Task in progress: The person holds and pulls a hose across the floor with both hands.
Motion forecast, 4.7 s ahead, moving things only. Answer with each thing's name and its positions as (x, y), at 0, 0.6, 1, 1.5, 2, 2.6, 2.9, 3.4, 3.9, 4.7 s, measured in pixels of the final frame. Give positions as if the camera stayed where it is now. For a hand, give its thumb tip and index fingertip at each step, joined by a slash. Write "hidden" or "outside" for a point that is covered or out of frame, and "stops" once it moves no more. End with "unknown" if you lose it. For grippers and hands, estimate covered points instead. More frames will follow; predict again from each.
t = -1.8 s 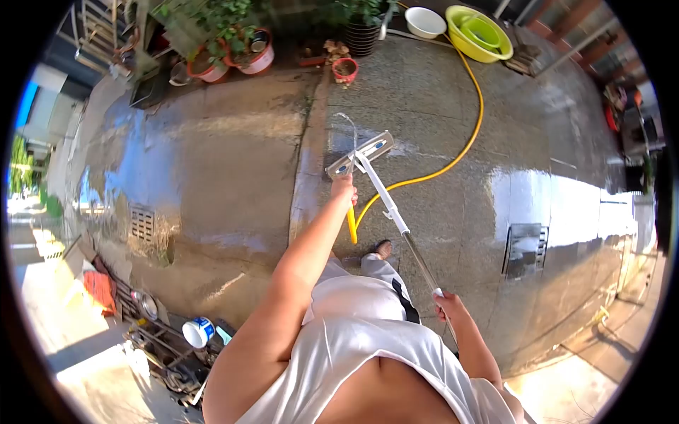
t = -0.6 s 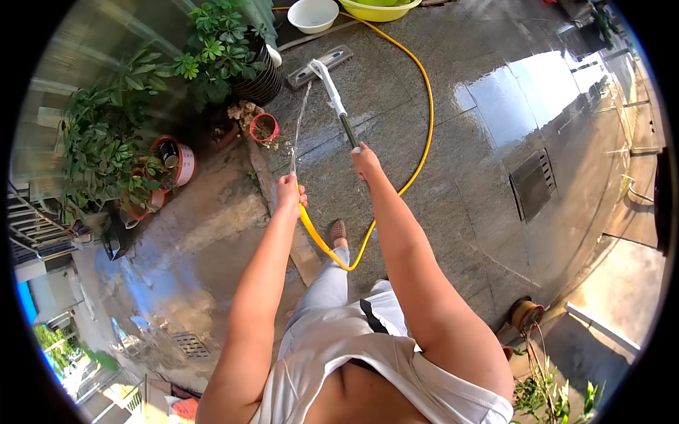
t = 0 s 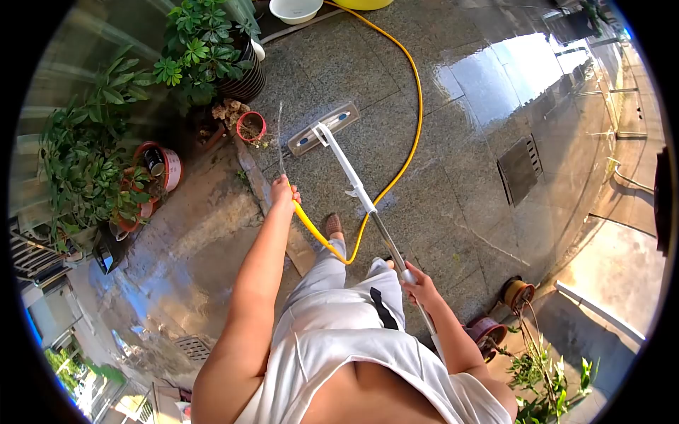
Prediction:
flat mop with white and steel handle: (369, 208) (347, 110) (403, 177) (439, 118) (451, 66) (487, 90) (468, 31) (490, 25) (544, 57) (528, 4)
yellow garden hose: (406, 164) (407, 168) (400, 173) (388, 163) (395, 146) (431, 104) (424, 88) (436, 44) (442, 26) (437, 25)
left hand: (283, 174)/(286, 178) (325, 134)/(326, 141) (338, 74)/(335, 84) (377, 50)/(372, 57) (418, 44)/(414, 50) (430, 19)/(426, 23) (429, 1)/(426, 5) outside (476, 5)/(471, 7) outside
right hand: (400, 282)/(406, 261) (362, 151)/(366, 142) (427, 247)/(428, 235) (460, 167)/(458, 161) (468, 109)/(464, 105) (516, 138)/(510, 134) (486, 65)/(483, 64) (514, 62)/(510, 59) (578, 99)/(573, 95) (559, 28)/(551, 19)

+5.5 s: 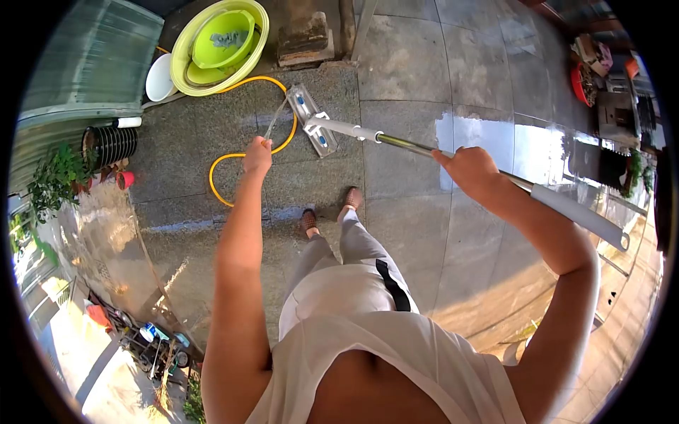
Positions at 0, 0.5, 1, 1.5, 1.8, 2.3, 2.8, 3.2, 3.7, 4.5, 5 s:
flat mop with white and steel handle: (379, 137) (415, 193) (419, 267) (430, 260) (445, 257) (470, 212) (505, 91) (504, 152) (517, 114) (519, 75) outside
yellow garden hose: (291, 136) (307, 97) (337, 148) (401, 105) stops
left hand: (270, 141)/(262, 144) (323, 124)/(315, 127) (419, 145)/(407, 123) (408, 292)/(429, 281) (417, 299)/(430, 295) (450, 254)/(447, 252) (476, 122)/(479, 121) (502, 234)/(506, 230) (508, 168)/(511, 168) (529, 138)/(538, 133) (477, 1)/(478, 2)
right hand: (467, 174)/(438, 152) (466, 260)/(468, 236) (408, 347)/(412, 338) (404, 323)/(410, 316) (420, 335)/(427, 320) (453, 335)/(454, 326) (507, 185)/(500, 172) (553, 305)/(544, 287) (557, 236)/(549, 222) (594, 202)/(585, 187) (536, 28)/(530, 26)

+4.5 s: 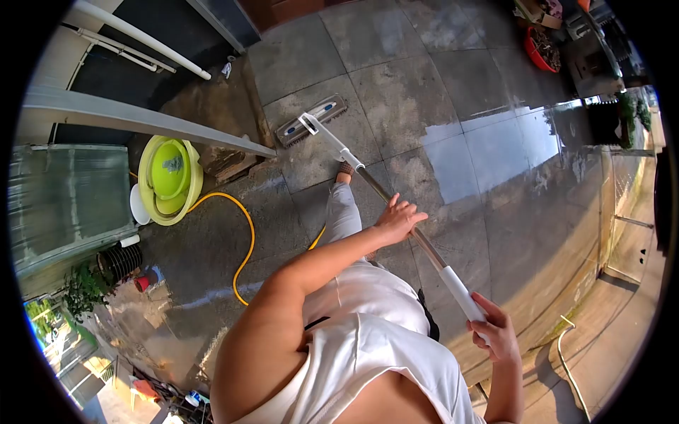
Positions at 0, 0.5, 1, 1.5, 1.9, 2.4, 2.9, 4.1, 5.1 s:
flat mop with white and steel handle: (362, 171) (316, 27) (407, 75) (412, 16) (442, 13) (538, 59) (510, 4) (580, 45) (598, 70)
left hand: (410, 230)/(424, 217) (330, 61)/(333, 59) (456, 158)/(469, 152) (430, 67)/(437, 66) (444, 59)/(446, 60) (566, 107)/(566, 109) (508, 37)/(511, 40) (572, 74)/(574, 77) (594, 97)/(596, 100)
right hand: (474, 327)/(474, 296) (366, 85)/(370, 77) (553, 204)/(546, 194) (521, 80)/(517, 70) (527, 67)/(522, 60) (638, 132)/(637, 130) (574, 51)/(573, 50) (626, 88)/(626, 84) (636, 104)/(637, 105)

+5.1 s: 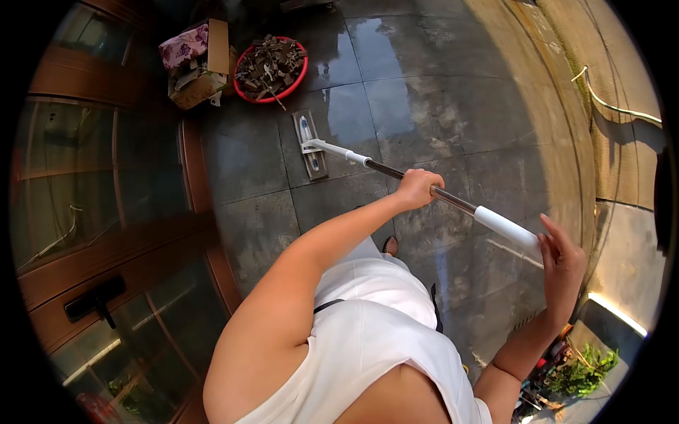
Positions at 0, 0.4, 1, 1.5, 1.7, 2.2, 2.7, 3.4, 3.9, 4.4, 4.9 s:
flat mop with white and steel handle: (382, 169) (453, 171) (422, 83) outside outside (402, 19) (346, 82) outside outside outside outside
left hand: (433, 194)/(439, 187) (478, 234)/(480, 228) (444, 138)/(449, 137) (392, 30)/(394, 27) (412, 23)/(413, 20) (443, 70)/(447, 63) (388, 162)/(397, 159) (245, 57)/(256, 52) (243, 35)/(255, 33) (254, 24)/(263, 22) (194, 46)/(197, 47)
right hand: (543, 237)/(547, 214) (525, 316)/(537, 299) (523, 180)/(520, 176) (436, 27)/(441, 22) (455, 11)/(457, 8) (480, 30)/(484, 19) (521, 103)/(553, 56) unknown

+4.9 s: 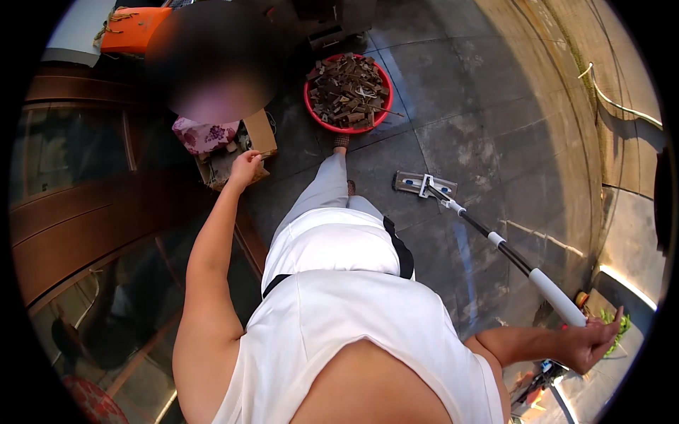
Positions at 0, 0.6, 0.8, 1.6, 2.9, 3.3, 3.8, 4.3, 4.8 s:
flat mop with white and steel handle: (493, 237) (495, 231) (497, 213) (452, 146) (471, 264) (445, 273) (353, 154) (370, 223) (423, 317)
left hand: (260, 156)/(260, 153) (275, 169)/(273, 165) (273, 159)/(272, 155) (271, 117)/(272, 112) (469, 310)/(480, 303) (453, 317)/(451, 310) (356, 188)/(363, 180) (380, 252)/(391, 243) (439, 335)/(443, 332)
right hand: (614, 328)/(609, 315) (608, 335)/(607, 317) (620, 312)/(609, 299) (617, 211)/(603, 206) (522, 414)/(530, 406) (505, 399)/(511, 394) (389, 276)/(405, 260) (422, 340)/(433, 322) (482, 399)/(489, 396)

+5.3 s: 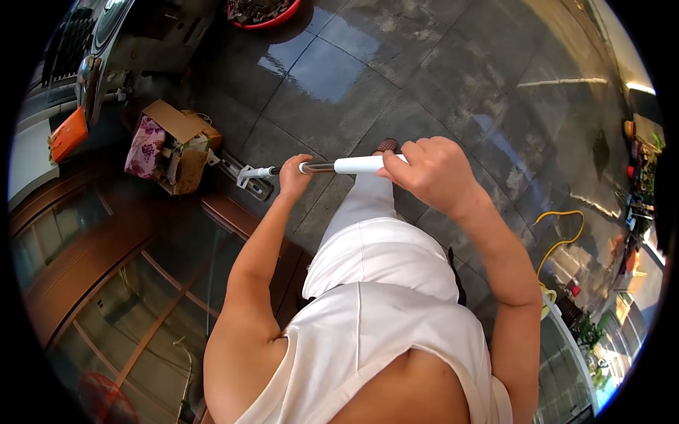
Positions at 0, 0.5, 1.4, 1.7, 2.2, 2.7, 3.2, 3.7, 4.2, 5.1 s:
flat mop with white and steel handle: (308, 167) (505, 81) (553, 300) (532, 306) (567, 287) (578, 270) (580, 274) (588, 284) (603, 279) (610, 267)
left hand: (311, 167)/(310, 158) (509, 124)/(507, 117) (515, 297)/(527, 297) (499, 325)/(503, 329) (541, 292)/(542, 293) (556, 270)/(557, 273) (559, 272)/(561, 275) (569, 283)/(570, 285) (587, 274)/(588, 276) (593, 271)/(594, 272)
right hand: (386, 174)/(396, 161) (635, 164)/(641, 162) (559, 372)/(564, 373) (506, 406)/(510, 407) (551, 339)/(553, 346) (566, 302)/(566, 308) (566, 307)/(567, 309) (574, 319)/(575, 320) (597, 302)/(598, 302) (604, 306)/(606, 306)

